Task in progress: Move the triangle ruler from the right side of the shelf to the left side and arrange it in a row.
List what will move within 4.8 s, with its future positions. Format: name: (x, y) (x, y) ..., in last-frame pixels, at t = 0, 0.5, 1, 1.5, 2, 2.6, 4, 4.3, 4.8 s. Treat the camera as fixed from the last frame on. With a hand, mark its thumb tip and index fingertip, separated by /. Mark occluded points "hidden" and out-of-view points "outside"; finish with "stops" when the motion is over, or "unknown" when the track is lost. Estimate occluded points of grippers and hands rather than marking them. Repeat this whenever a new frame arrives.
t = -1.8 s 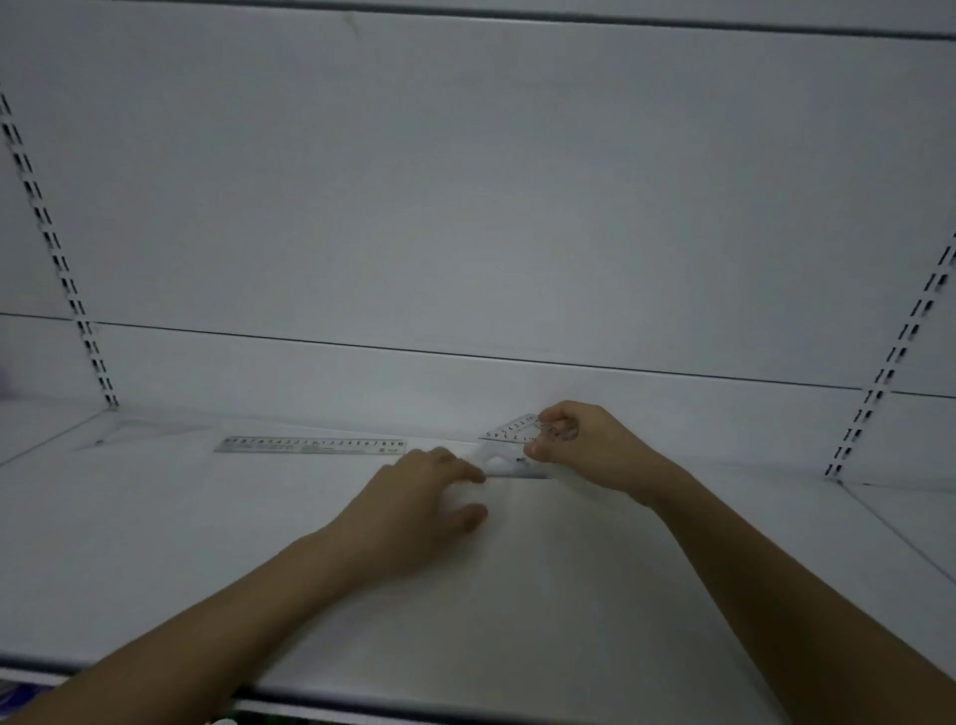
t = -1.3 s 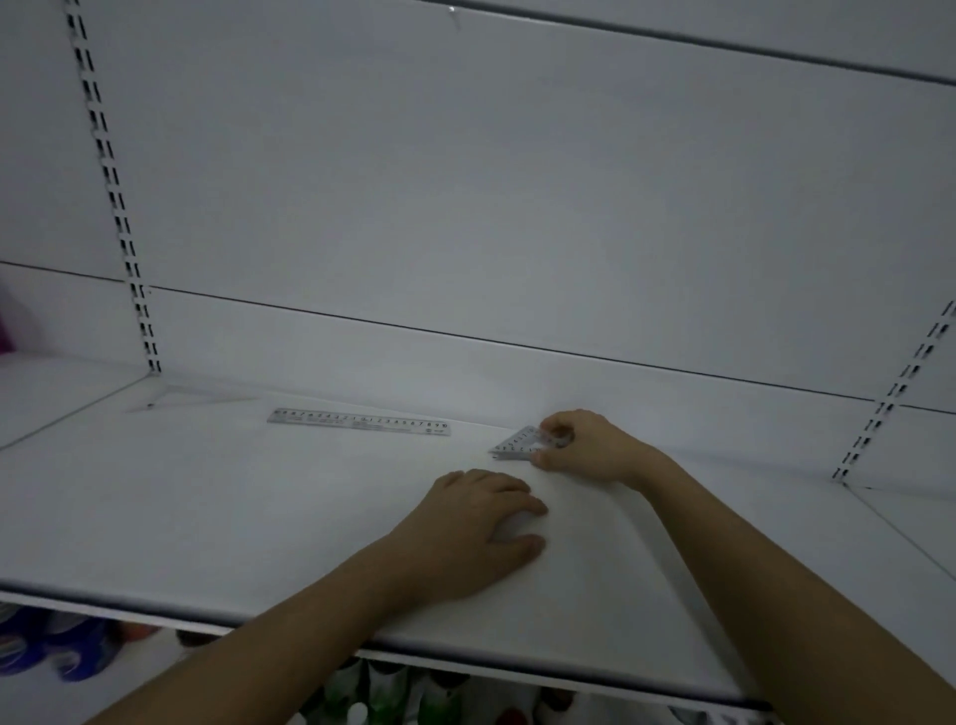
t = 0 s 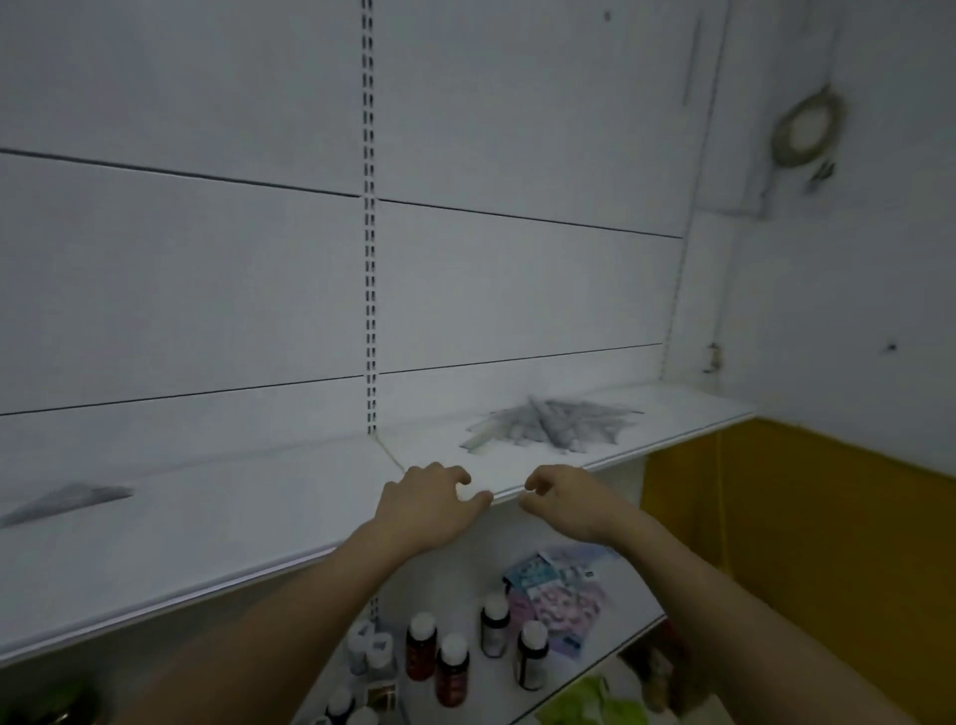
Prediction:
clear straight ruler: hidden hidden hidden hidden (584, 386) (587, 371) (575, 382) (550, 404) (321, 553)
narrow clear triangle ruler: hidden hidden hidden hidden (580, 394) (587, 387) (564, 373) (532, 383) (333, 454)
left hand: (495, 491)/(471, 477) (607, 469)/(584, 461) (568, 410)/(563, 411) (568, 404)/(550, 409) (551, 397)/(544, 404) (550, 365)/(548, 371) (535, 408)/(513, 390) (503, 426)/(479, 411) (234, 599)/(201, 558)
right hand: (518, 495)/(527, 488) (642, 483)/(641, 480) (617, 415)/(615, 416) (587, 385)/(581, 383) (576, 404)/(563, 397) (581, 389)/(583, 393) (564, 385)/(551, 371) (532, 398)/(522, 382) (346, 468)/(324, 441)

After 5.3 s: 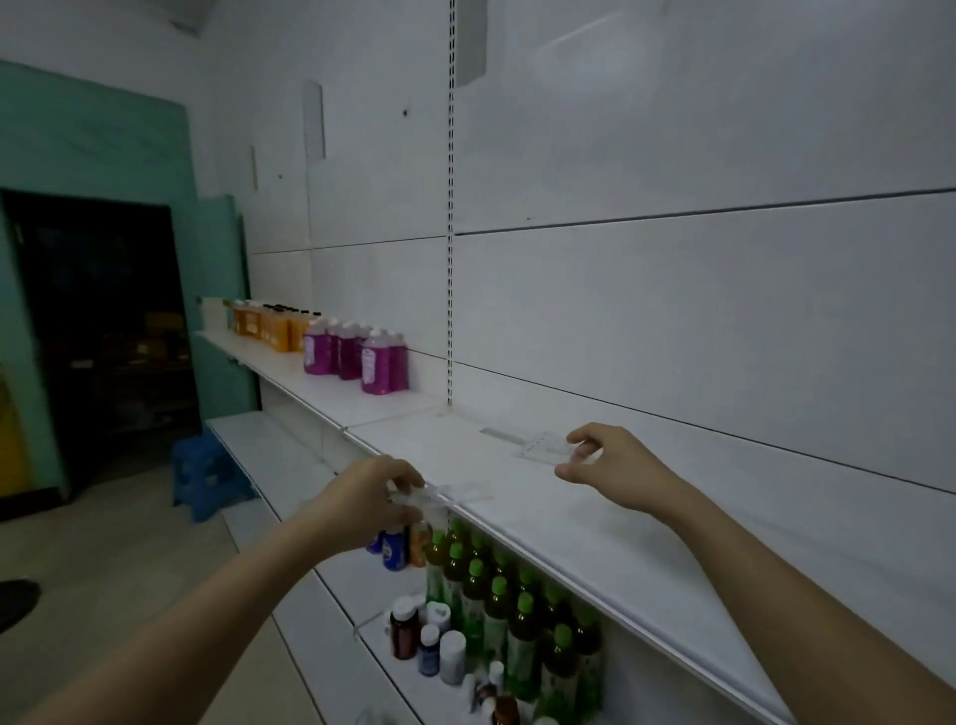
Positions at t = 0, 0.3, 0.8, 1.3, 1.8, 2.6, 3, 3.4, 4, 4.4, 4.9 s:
clear straight ruler: (418, 495) (427, 434) (498, 432) (537, 449) (516, 437) stops
narrow clear triangle ruler: (550, 447) (525, 400) (545, 396) (544, 399) (510, 393) (440, 407) (432, 403) (425, 401) hidden hidden hidden
left hand: (420, 510)/(426, 483) (430, 445)/(435, 426) (491, 435)/(502, 420) (522, 442)/(533, 435) (476, 419)/(487, 416) (422, 431)/(444, 424) (420, 429)/(441, 423) (437, 428)/(454, 425) (566, 639)/(630, 621) outside unknown
right hand: (555, 465)/(565, 439) (528, 412)/(539, 397) (553, 411)/(568, 405) (559, 416)/(576, 409) (516, 404)/(532, 398) (450, 415)/(462, 410) (449, 410)/(463, 403) (454, 417)/(472, 420) (598, 684)/outside outside unknown

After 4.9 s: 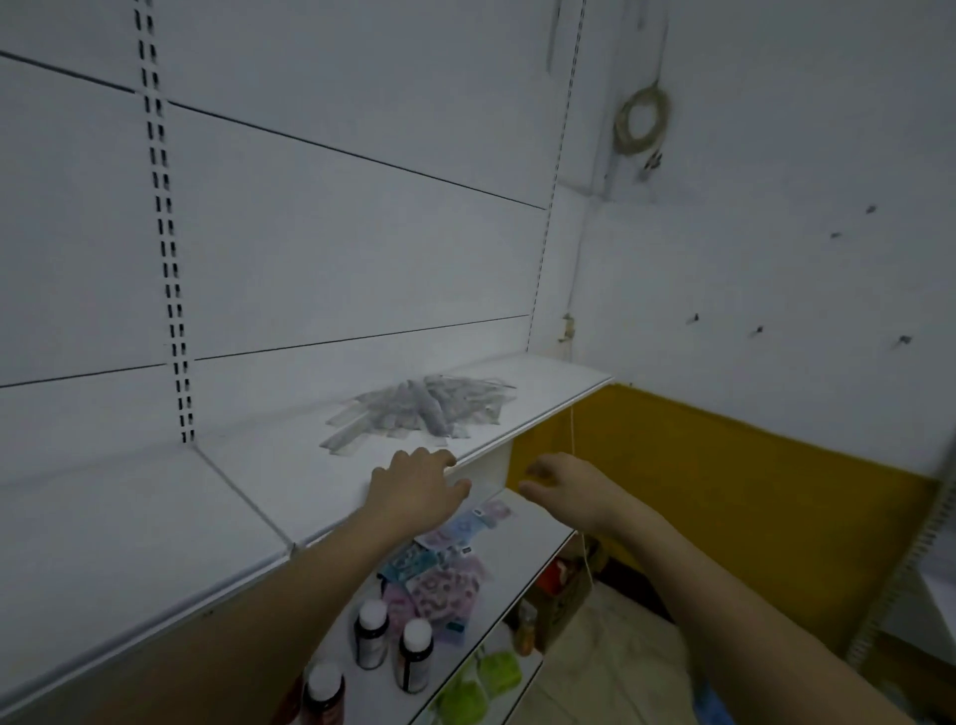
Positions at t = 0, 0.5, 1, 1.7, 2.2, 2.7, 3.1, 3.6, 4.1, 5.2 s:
clear triangle ruler with bold numbers: hidden hidden hidden (392, 368) (389, 365) (389, 364) (391, 365) (373, 389) (291, 472) hidden
small clear triangle ruler: hidden hidden hidden hidden (422, 380) (420, 371) (413, 360) (412, 353) (371, 396) hidden
left hand: (470, 477)/(454, 457) (461, 403)/(450, 392) (396, 402)/(387, 394) (375, 376)/(366, 377) (364, 371)/(368, 353) (364, 369)/(368, 356) (375, 378)/(370, 351) (380, 404)/(335, 373) (314, 482)/(233, 457) unknown
right hand: (516, 481)/(525, 470) (505, 413)/(501, 406) (462, 388)/(451, 380) (400, 371)/(400, 375) (415, 396)/(408, 384) (420, 367)/(420, 371) (410, 358)/(396, 349) (412, 362)/(390, 340) (374, 410)/(341, 385) unknown

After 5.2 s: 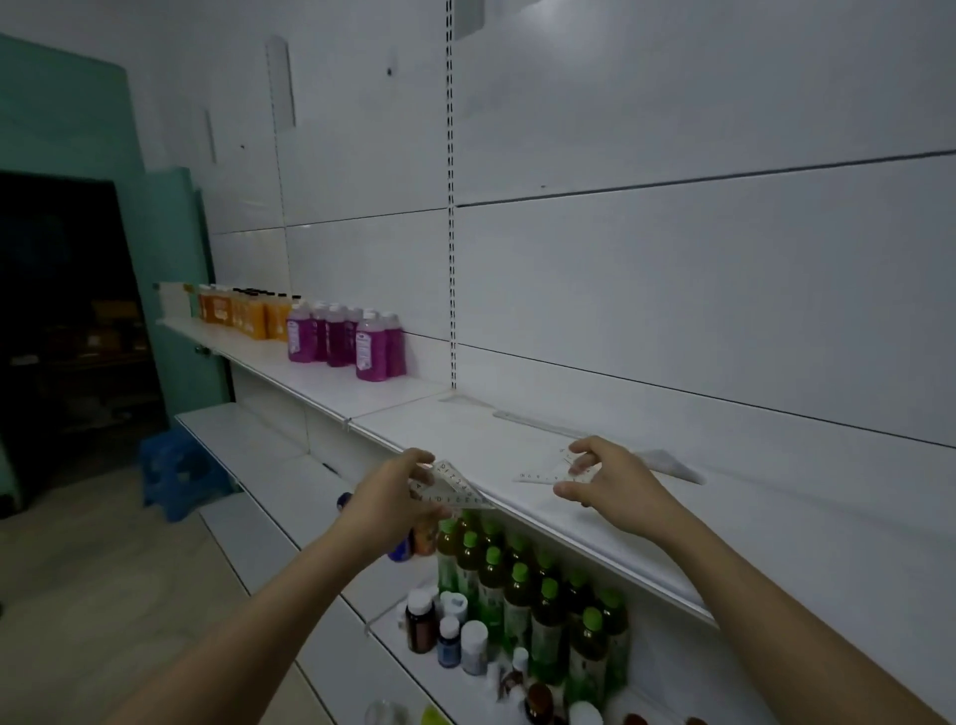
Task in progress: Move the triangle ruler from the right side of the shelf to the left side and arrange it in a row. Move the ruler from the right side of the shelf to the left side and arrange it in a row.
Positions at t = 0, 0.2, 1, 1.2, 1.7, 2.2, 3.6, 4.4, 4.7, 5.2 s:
clear triangle ruler with bold numbers: (451, 487) (424, 446) (533, 421) (556, 419) (602, 412) (652, 433) (651, 459) stops
small clear triangle ruler: (550, 468) (506, 434) (600, 419) (635, 438) (641, 451) (660, 459) hidden hidden hidden hidden
left hand: (451, 507)/(436, 453) (423, 460)/(418, 422) (526, 431)/(534, 403) (549, 429)/(557, 401) (599, 418)/(597, 397) (649, 441)/(645, 420) (721, 530)/(733, 512) unknown
right hand: (552, 487)/(566, 450) (505, 447)/(518, 418) (603, 432)/(622, 413) (637, 446)/(663, 431) (640, 452)/(667, 446) (716, 482)/(722, 469) (760, 517)/(789, 534) unknown

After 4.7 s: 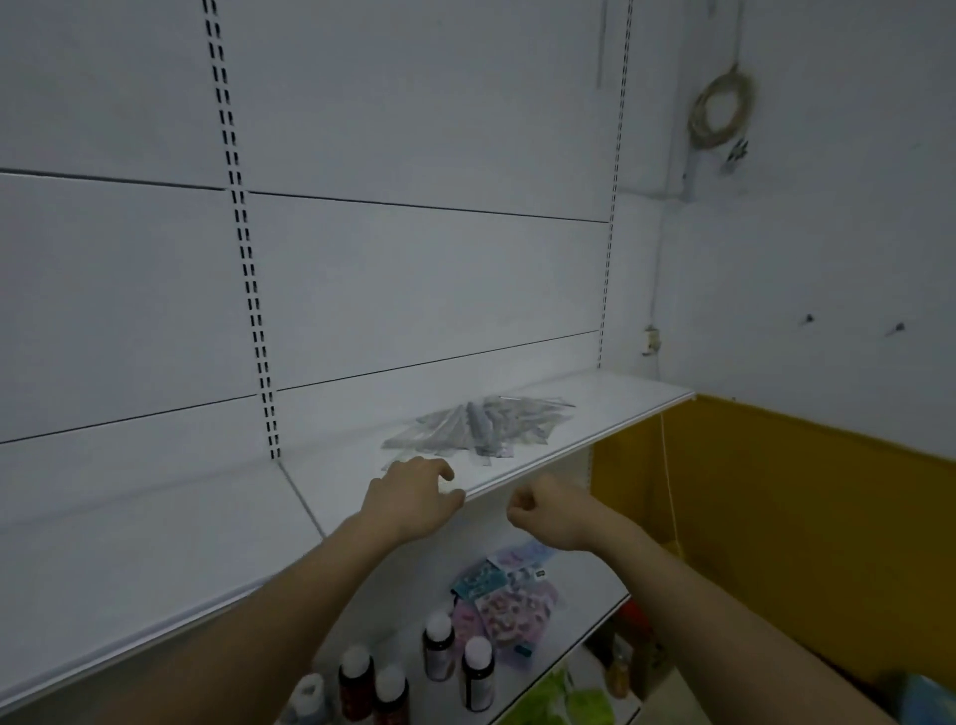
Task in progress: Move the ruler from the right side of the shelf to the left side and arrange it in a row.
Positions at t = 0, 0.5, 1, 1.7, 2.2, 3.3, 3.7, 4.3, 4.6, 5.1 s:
long clear straight ruler: hidden hidden hidden (406, 463) (390, 406) (341, 471) (196, 533) outside outside outside
short clear stencil ruler: hidden hidden hidden (460, 419) (452, 388) (437, 398) (370, 413) outside outside outside
left hand: (464, 490)/(452, 474) (451, 417)/(453, 408) (459, 443)/(461, 431) (437, 428)/(431, 427) (409, 387)/(415, 386) (413, 437)/(391, 427) (315, 475)/(280, 469) outside outside outside
right hand: (516, 511)/(530, 523) (505, 413)/(512, 420) (486, 425)/(468, 420) (474, 415)/(472, 409) (461, 385)/(459, 386) (445, 404)/(435, 400) (385, 420)/(371, 413) outside outside outside

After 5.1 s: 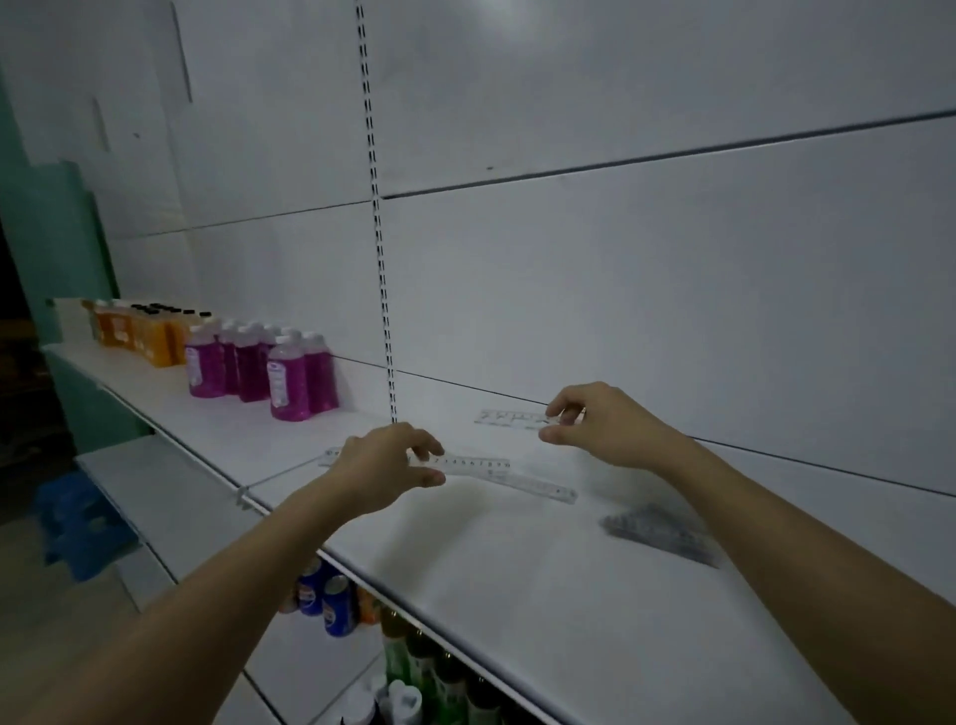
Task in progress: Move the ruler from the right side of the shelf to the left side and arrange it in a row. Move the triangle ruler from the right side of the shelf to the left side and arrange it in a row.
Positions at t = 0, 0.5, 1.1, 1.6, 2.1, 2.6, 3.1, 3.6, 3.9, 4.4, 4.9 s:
long clear straight ruler: (418, 462) (513, 475) (525, 484) (524, 486) (524, 486) (524, 486) hidden hidden hidden hidden hidden
short clear stencil ruler: (532, 420) (563, 417) (537, 412) (497, 458) (486, 468) (485, 466) (486, 470) (486, 470) (486, 470) hidden hidden
left hand: (445, 475)/(443, 452) (502, 473)/(511, 458) (508, 468)/(518, 457) (465, 511)/(486, 500) (463, 511)/(486, 503) (466, 512)/(486, 502) (464, 509)/(486, 499) (534, 507)/(557, 494) (674, 641)/(707, 603) unknown
right hand: (539, 431)/(546, 419) (569, 431)/(582, 427) (542, 422)/(553, 419) (495, 461)/(507, 454) (498, 478)/(507, 467) (491, 474)/(501, 463) (495, 452)/(504, 448) (569, 511)/(605, 513) (748, 686)/(825, 698) unknown

